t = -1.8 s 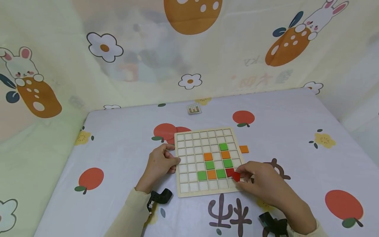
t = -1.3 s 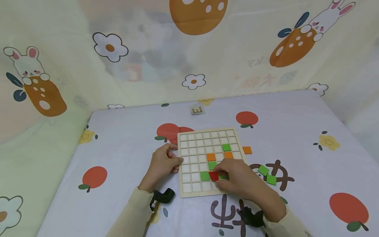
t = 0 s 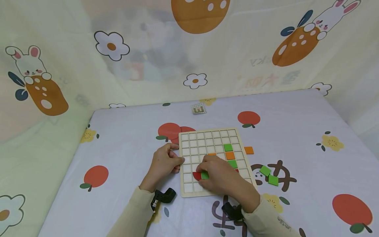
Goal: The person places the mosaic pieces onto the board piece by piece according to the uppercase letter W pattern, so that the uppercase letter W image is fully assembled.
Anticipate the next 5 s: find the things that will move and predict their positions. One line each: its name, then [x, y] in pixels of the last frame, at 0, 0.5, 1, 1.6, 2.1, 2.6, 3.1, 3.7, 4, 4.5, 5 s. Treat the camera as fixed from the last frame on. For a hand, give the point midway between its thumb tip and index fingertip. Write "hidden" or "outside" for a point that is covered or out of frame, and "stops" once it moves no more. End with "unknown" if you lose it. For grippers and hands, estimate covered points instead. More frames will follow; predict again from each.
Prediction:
orange square tile: [249, 150] [249, 150] [249, 150] [249, 150] [249, 150] [249, 150] [251, 152] [251, 153] [254, 156] [245, 152] [221, 152]
right hand: [204, 176] [203, 176] [203, 176] [204, 171] [229, 155] [253, 149] [254, 153] [254, 152] [255, 154] [248, 153] [226, 152]

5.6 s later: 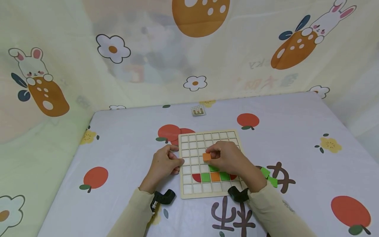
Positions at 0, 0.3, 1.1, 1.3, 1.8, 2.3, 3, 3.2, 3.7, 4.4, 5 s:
orange square tile: [207, 157] [202, 157] [196, 160] stops
green square tile: [265, 172] [265, 172] [265, 172] [265, 172] [265, 172] [265, 172] [265, 172] [265, 172] [264, 172] [262, 171] [258, 167]
right hand: [213, 157] [209, 157] [203, 159] [202, 159] [202, 160] [201, 159] [237, 159] [256, 165] [268, 172] [264, 168] [262, 166]

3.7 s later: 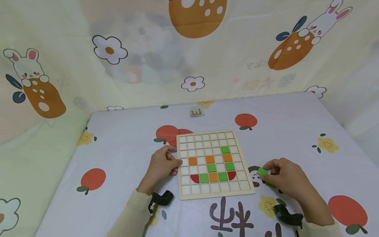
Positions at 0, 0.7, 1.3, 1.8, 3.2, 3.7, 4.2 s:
green square tile: [262, 172] [260, 172] [256, 167] [256, 164] [199, 152] [194, 151] [192, 152]
right hand: [266, 172] [262, 168] [260, 166] [257, 165] [206, 152] [200, 152] [198, 152]

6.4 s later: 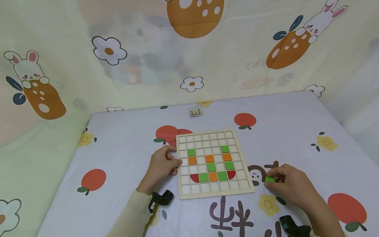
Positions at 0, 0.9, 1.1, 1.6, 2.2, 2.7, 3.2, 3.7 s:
green square tile: [270, 180] [263, 180] [257, 173] [214, 166] [197, 165] [194, 168] stops
right hand: [269, 179] [266, 179] [259, 174] [219, 165] [202, 165] [199, 168] stops

